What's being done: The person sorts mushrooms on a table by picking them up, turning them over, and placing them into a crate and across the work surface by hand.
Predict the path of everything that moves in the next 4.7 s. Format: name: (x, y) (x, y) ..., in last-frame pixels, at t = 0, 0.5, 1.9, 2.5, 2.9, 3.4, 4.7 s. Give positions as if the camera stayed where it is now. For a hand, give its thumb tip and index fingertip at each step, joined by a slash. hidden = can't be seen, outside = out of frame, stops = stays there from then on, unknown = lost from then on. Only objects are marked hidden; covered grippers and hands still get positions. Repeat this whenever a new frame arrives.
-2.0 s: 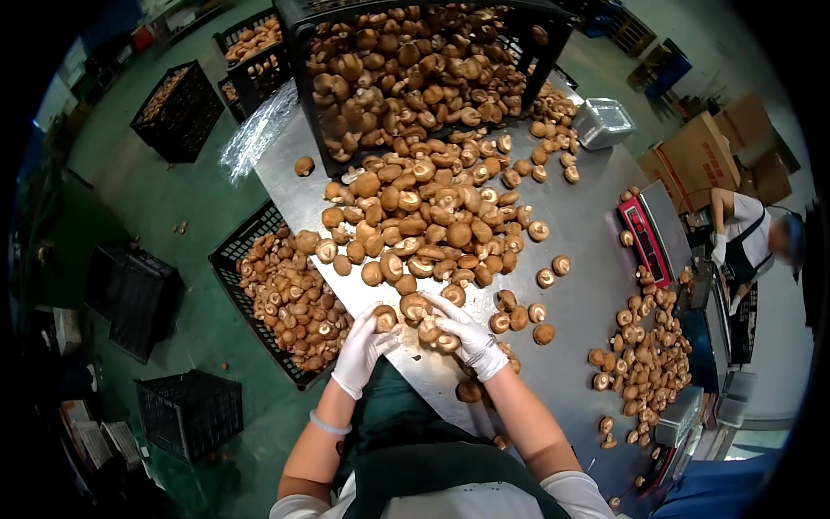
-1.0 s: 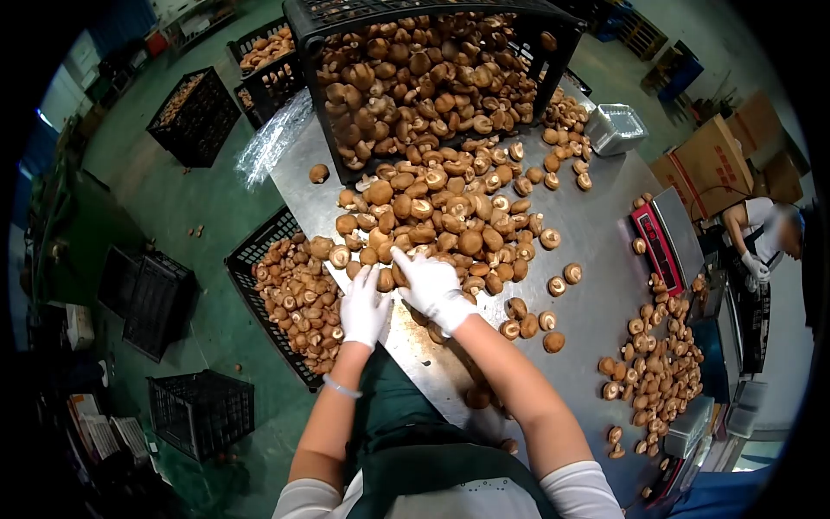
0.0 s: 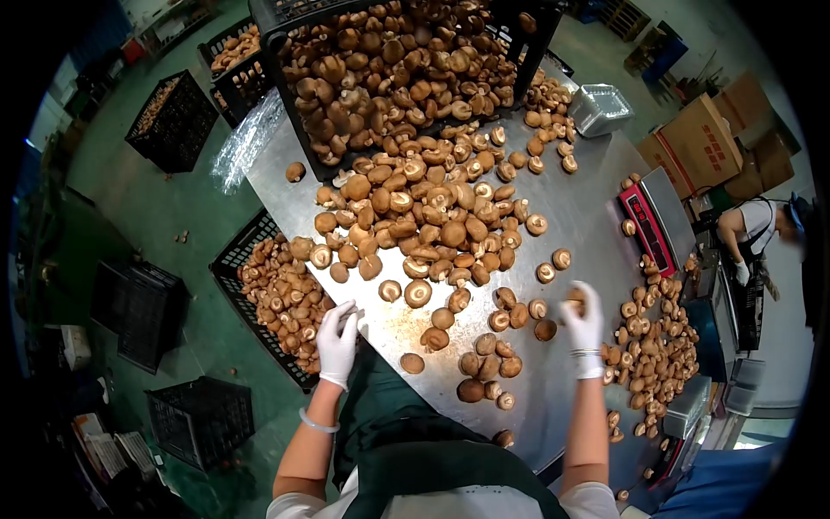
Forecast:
round brown mushroom: hidden hidden (445, 263) (446, 305) (451, 328) (435, 328) hidden
handful of brown mushrooms: hidden hidden hidden (499, 314) (473, 345) hidden hidden
left hand: (356, 318)/(353, 305) (424, 324)/(415, 299) (432, 282)/(433, 256) (432, 299)/(449, 292) (431, 319)/(447, 316) (422, 337)/(418, 310) (431, 323)/(432, 300)
right hand: (565, 305)/(575, 285) (478, 270)/(481, 247) (466, 273)/(459, 253) (507, 304)/(495, 284) (477, 324)/(462, 307) (430, 356)/(417, 328) (528, 296)/(534, 282)

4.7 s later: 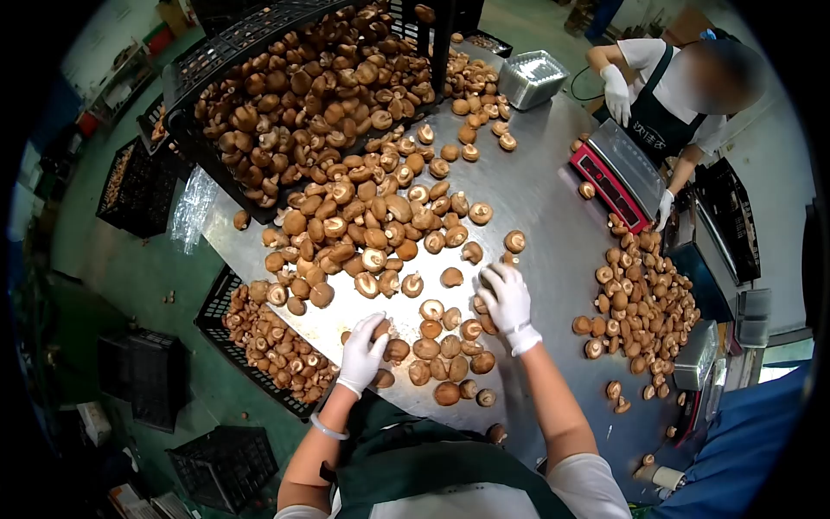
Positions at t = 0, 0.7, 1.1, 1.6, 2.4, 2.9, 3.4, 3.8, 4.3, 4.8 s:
round brown mushroom: (513, 318) (513, 318) (513, 318) (513, 318) (513, 318) (513, 318) (490, 328) hidden hidden hidden
large brown mushroom: hidden hidden hidden hidden (427, 358) (410, 361) hidden hidden hidden hidden
left hand: (386, 337)/(382, 315) (303, 342)/(279, 320) (372, 355)/(365, 333) (435, 394)/(433, 354) (408, 360)/(415, 336) (386, 356)/(416, 353) (434, 414)/(450, 384) (392, 395)/(403, 379) (320, 394)/(310, 382) (376, 380)/(372, 359)
right hand: (480, 289)/(483, 274) (353, 367)/(346, 325) (566, 304)/(546, 298) (444, 386)/(465, 339) (416, 382)/(434, 334) (417, 383)/(423, 346) (469, 345)/(486, 300) (405, 372)/(404, 330) (408, 302)/(424, 249) (361, 342)/(375, 294)

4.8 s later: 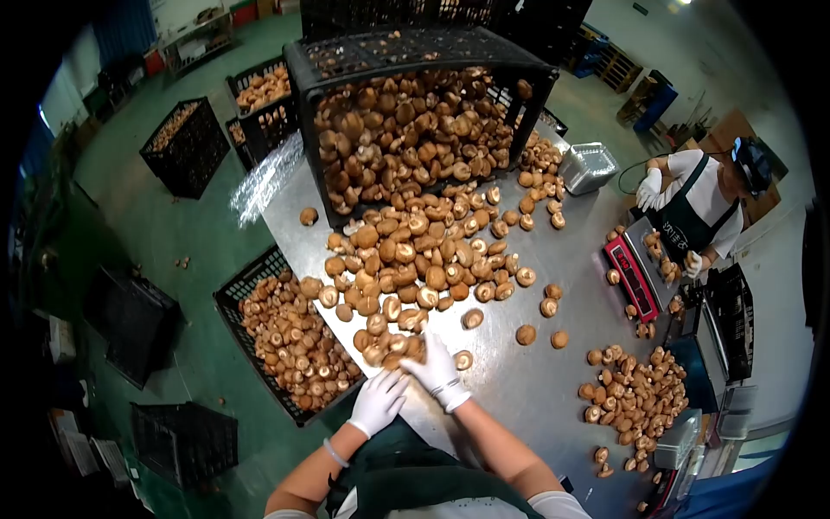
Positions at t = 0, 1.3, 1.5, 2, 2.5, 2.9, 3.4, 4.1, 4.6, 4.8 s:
left hand: (404, 399)/(406, 379) (352, 214)/(337, 197) (353, 217)/(334, 199) (359, 215)/(342, 199) (422, 242)/(412, 218) (443, 286)/(441, 256) (324, 269)/(313, 255) (396, 271)/(389, 252) stops
right hand: (401, 362)/(426, 322) (320, 155)/(315, 124) (338, 184)/(330, 146) (399, 190)/(396, 158) (420, 228)/(417, 211) (473, 266)/(468, 238) (490, 200)/(487, 193) (471, 254)/(467, 247) (604, 321)/(599, 313) (601, 372)/(597, 366)

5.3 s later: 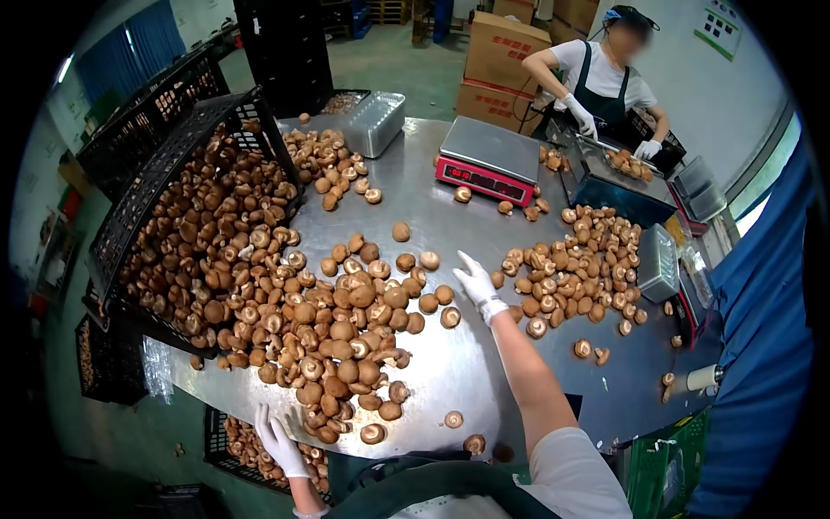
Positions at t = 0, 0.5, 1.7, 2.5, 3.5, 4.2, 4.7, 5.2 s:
large brown mushroom: hidden hidden (328, 427) (320, 458) hidden hidden hidden hidden
large brown mushroom: hidden hidden hidden hidden hidden (345, 412) (358, 418) (360, 405)
handful of brown mushrooms: hidden hidden hidden hidden hidden (384, 391) (399, 405) (420, 385)
left hand: (271, 420)/(264, 407) (346, 395)/(351, 383) (309, 429)/(318, 406) (301, 453)/(313, 440) (306, 466)/(282, 452) (330, 414)/(334, 395) (315, 417)/(345, 401) (315, 417)/(338, 399)
right hand: (452, 272)/(458, 252) (442, 261)/(436, 254) (419, 372)/(415, 349) (373, 391)/(364, 366) (355, 383)/(353, 357) (385, 373)/(365, 376) (395, 373)/(374, 380) (369, 459)/(349, 439)

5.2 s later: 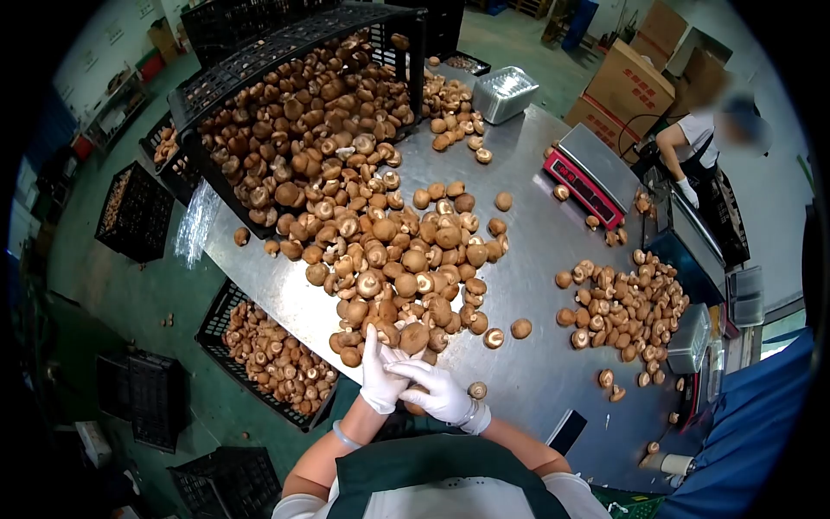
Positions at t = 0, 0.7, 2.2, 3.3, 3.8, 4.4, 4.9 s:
handful of brown mushrooms: (475, 342) (504, 330) hidden hidden hidden hidden hidden
handful of pale-stemmed mushrooms: hidden hidden hidden (494, 290) (527, 340) (541, 361) (630, 291)
left hand: (359, 332)/(395, 323) (353, 338)/(373, 333) (406, 367)/(410, 344) (394, 275)/(388, 247) (288, 329)/(268, 315) (327, 301)/(312, 288) (349, 288)/(336, 274)
right hand: (402, 394)/(393, 366) (518, 313)/(501, 309) (446, 325)/(445, 315) (510, 278)/(484, 266) (540, 328)/(522, 322) (559, 354)/(542, 344) (627, 307)/(644, 309)

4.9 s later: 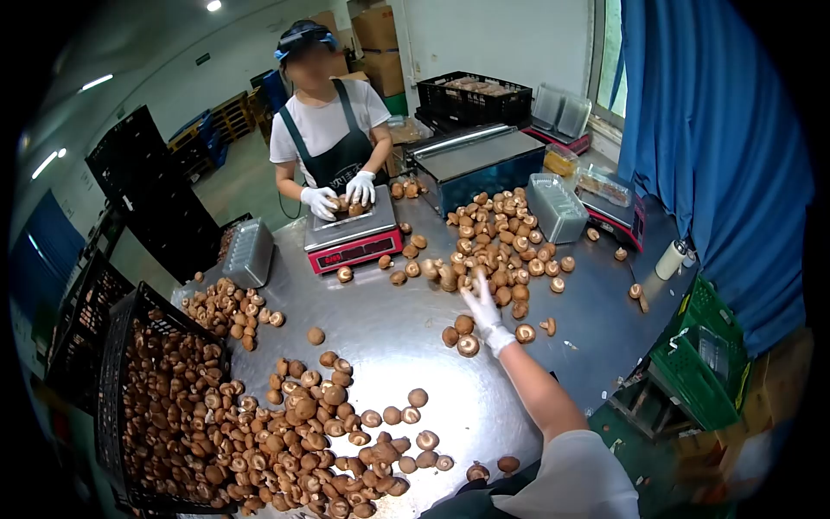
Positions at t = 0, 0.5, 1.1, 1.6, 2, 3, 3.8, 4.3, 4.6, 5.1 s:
left hand: (303, 492)/(288, 492) (305, 479)/(292, 477) (309, 460)/(298, 458) (307, 474)/(298, 473) (303, 487)/(295, 485) outside/(297, 517) outside/(355, 511) outside outside outside
right hand: (460, 290)/(479, 267) (507, 343)/(533, 304) (441, 269)/(462, 237) (549, 262)/(568, 257) (489, 258)/(505, 246) outside (354, 505)/(341, 498) (339, 508)/(326, 504) (368, 436)/(364, 431) (383, 482)/(366, 465)

